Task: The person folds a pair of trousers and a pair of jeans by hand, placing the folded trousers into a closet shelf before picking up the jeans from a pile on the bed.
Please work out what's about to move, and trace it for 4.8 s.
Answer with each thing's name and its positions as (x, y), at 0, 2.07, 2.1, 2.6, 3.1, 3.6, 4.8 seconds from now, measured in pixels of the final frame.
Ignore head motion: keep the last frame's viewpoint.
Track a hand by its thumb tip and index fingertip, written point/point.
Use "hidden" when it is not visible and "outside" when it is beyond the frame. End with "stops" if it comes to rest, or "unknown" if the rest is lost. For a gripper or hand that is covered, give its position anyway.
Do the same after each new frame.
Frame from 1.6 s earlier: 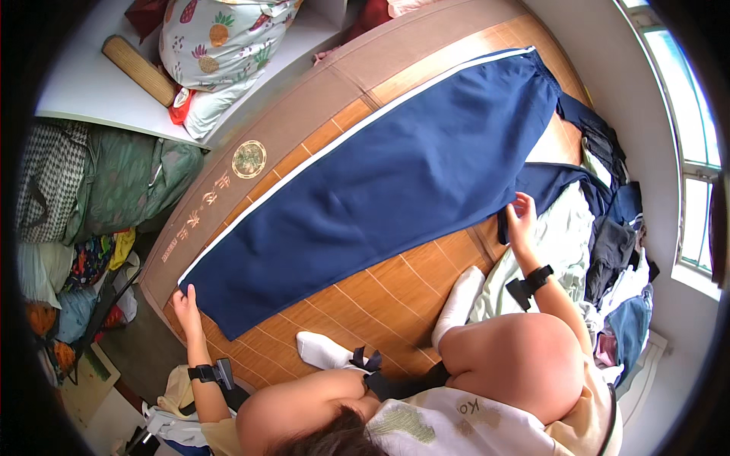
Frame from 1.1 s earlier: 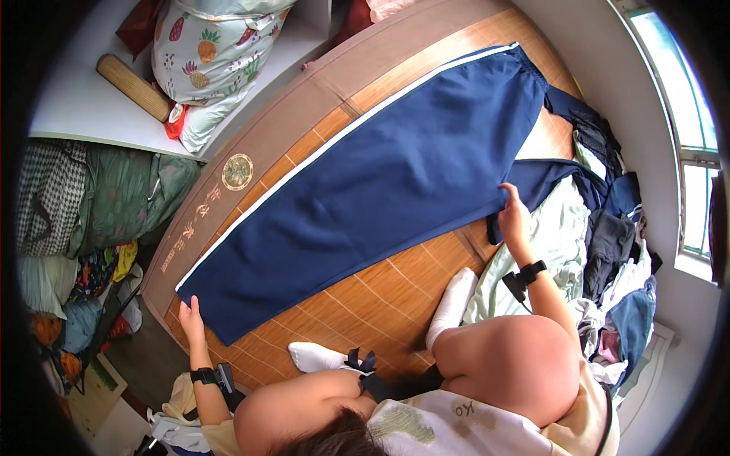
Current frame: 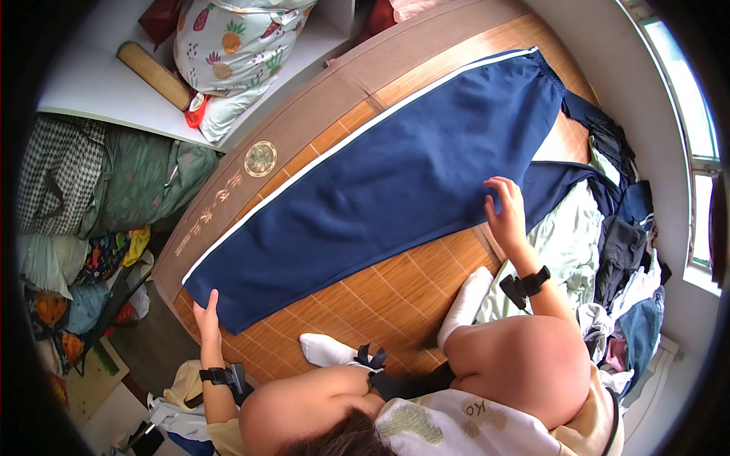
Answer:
navy trousers with white side stripe: (382, 185) (349, 197) (350, 197) (349, 197) (333, 204) (339, 207) (347, 200)
left hand: (213, 290)/(208, 283) (313, 270)/(307, 272) (313, 269)/(308, 272) (271, 307)/(265, 306) (199, 339)/(201, 347) (196, 335)/(199, 339) (203, 329)/(207, 338)
right hand: (490, 199)/(490, 183) (445, 189)/(437, 174) (443, 194)/(430, 176) (420, 190)/(411, 165) (422, 189)/(412, 163) (421, 191)/(412, 165) (431, 238)/(418, 232)

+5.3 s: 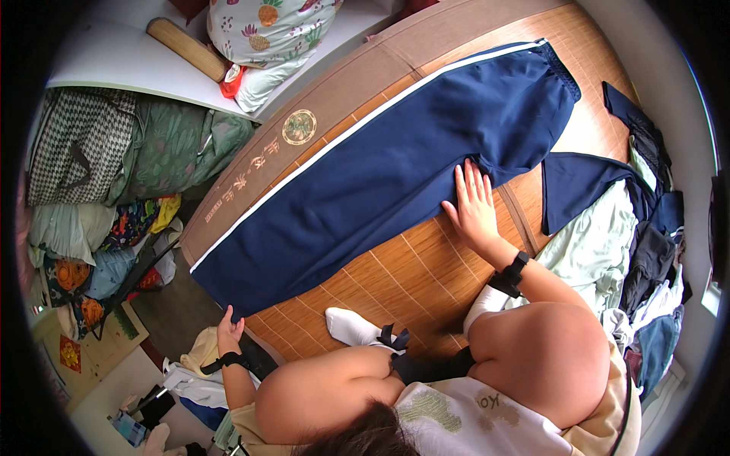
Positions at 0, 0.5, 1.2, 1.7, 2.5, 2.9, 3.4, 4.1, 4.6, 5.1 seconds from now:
navy trousers with white side stripe: (386, 177) (385, 176) (468, 113) (471, 128) (461, 126) (460, 126) (462, 122) (471, 127) (469, 121) (452, 134)
left hand: (227, 304)/(232, 315) (175, 307)/(176, 295) (551, 108)/(540, 84) (484, 220)/(499, 175) (441, 214)/(465, 181) (486, 208)/(503, 175) (487, 208)/(499, 173) (384, 208)/(405, 179) (358, 151)/(375, 134) (330, 189)/(347, 174)
right hand: (443, 204)/(458, 167) (454, 188)/(465, 159) (524, 130)/(489, 123) (560, 121)/(552, 119) (548, 89)/(551, 82) (562, 72)/(566, 65) (485, 125)/(487, 98) (407, 243)/(410, 198) (394, 227)/(394, 187) (384, 237)/(373, 214)

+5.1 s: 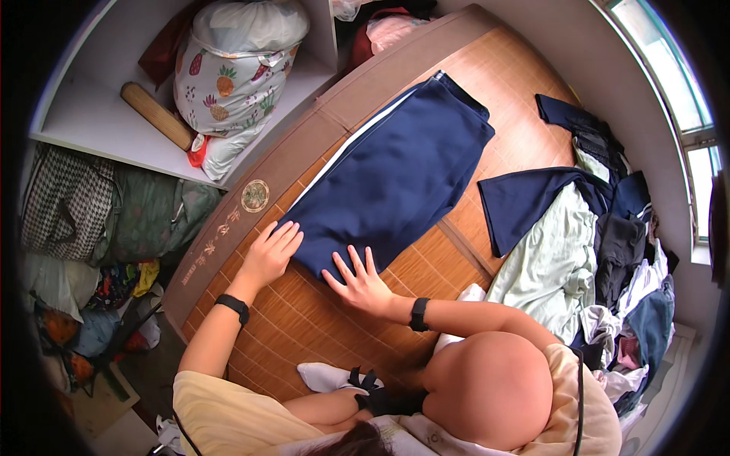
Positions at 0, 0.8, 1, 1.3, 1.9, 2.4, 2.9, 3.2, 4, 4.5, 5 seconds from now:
navy trousers with white side stripe: (390, 182) (377, 199) (387, 188) (411, 161) (409, 164) (407, 166) (408, 165) (411, 164) (385, 190) (391, 184) (389, 196)
left hand: (287, 249)/(299, 234) (258, 261)/(269, 249) (278, 196)/(267, 176) (400, 87)/(384, 62) (409, 214)/(423, 185) (365, 160)/(363, 133) (358, 197)/(382, 172) (358, 188)/(376, 171) (341, 179)/(319, 145) (345, 173)/(317, 159) (338, 185)/(321, 173)
right hand: (343, 287)/(329, 267) (351, 293)/(336, 282) (399, 233)/(395, 223) (472, 167)/(466, 157) (473, 171)/(488, 159) (414, 200)/(415, 170) (406, 252)/(405, 212) (416, 244)/(423, 214) (447, 173)/(443, 178) (451, 174)/(469, 150) (375, 182)/(387, 153)

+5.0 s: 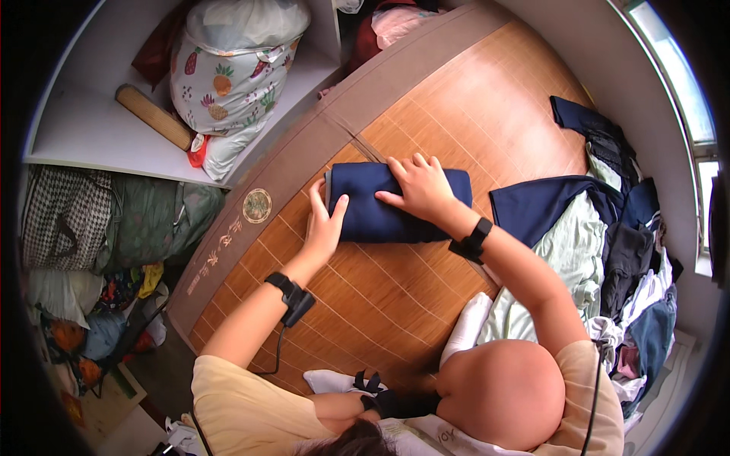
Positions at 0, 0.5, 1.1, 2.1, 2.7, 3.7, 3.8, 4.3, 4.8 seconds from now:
navy trousers with white side stripe: (397, 205) (375, 252) hidden hidden hidden hidden hidden hidden hidden
left hand: (344, 195)/(325, 180) (365, 248)/(366, 239) unknown
right hand: (383, 191)/(395, 160) (395, 226)/(405, 227) unknown

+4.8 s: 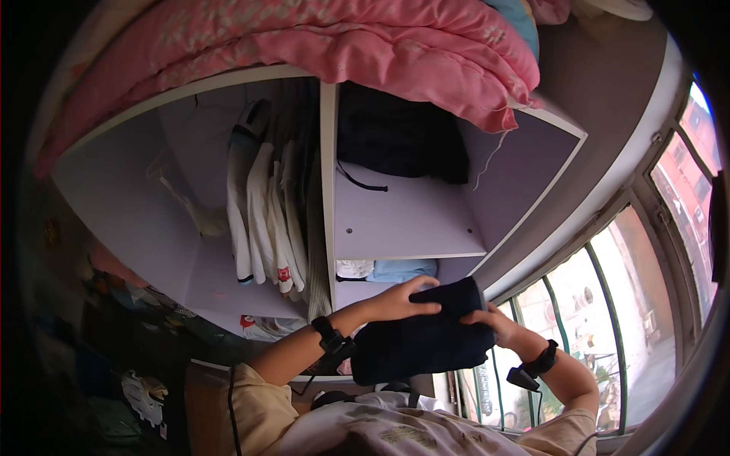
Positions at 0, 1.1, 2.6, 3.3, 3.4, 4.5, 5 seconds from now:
navy trousers with white side stripe: (422, 336) (420, 116) (428, 130) (433, 142) (431, 144) (386, 113) (385, 114)
left hand: (435, 308)/(438, 283) (396, 228)/(380, 215) (391, 229)/(378, 220) (390, 232)/(376, 224) (389, 233)/(375, 225) (385, 231)/(375, 222) (378, 231)/(368, 221)
right hand: (469, 316)/(459, 309) (478, 78)/(466, 72) (431, 113)/(424, 101) (423, 118)/(417, 103) (422, 119)/(414, 105) (433, 100)/(436, 91) (413, 125)/(420, 110)

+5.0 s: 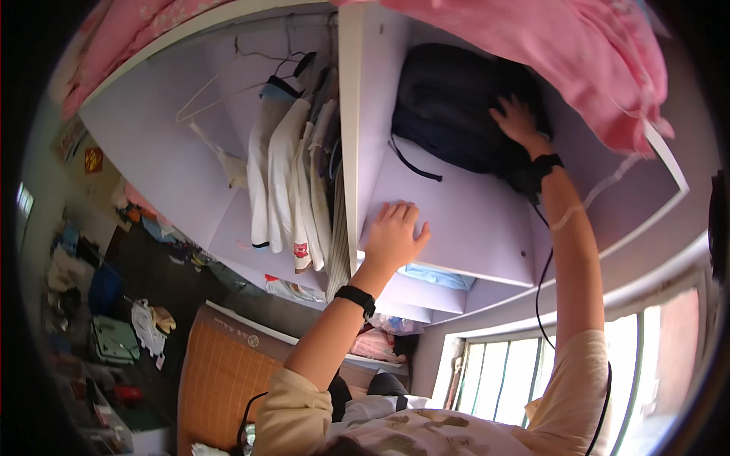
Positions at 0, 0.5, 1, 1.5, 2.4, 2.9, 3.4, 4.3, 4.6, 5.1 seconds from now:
navy trousers with white side stripe: (462, 91) (505, 120) stops
left hand: (425, 225)/(416, 211) (441, 251)/(441, 226) (424, 208)/(444, 199) (422, 239)/(428, 230) outside (261, 439)/(261, 437) (257, 448)/(256, 446) outside outside outside
right hand: (492, 111)/(502, 96) (455, 348)/(467, 339) outside outside outside outside outside outside outside outside

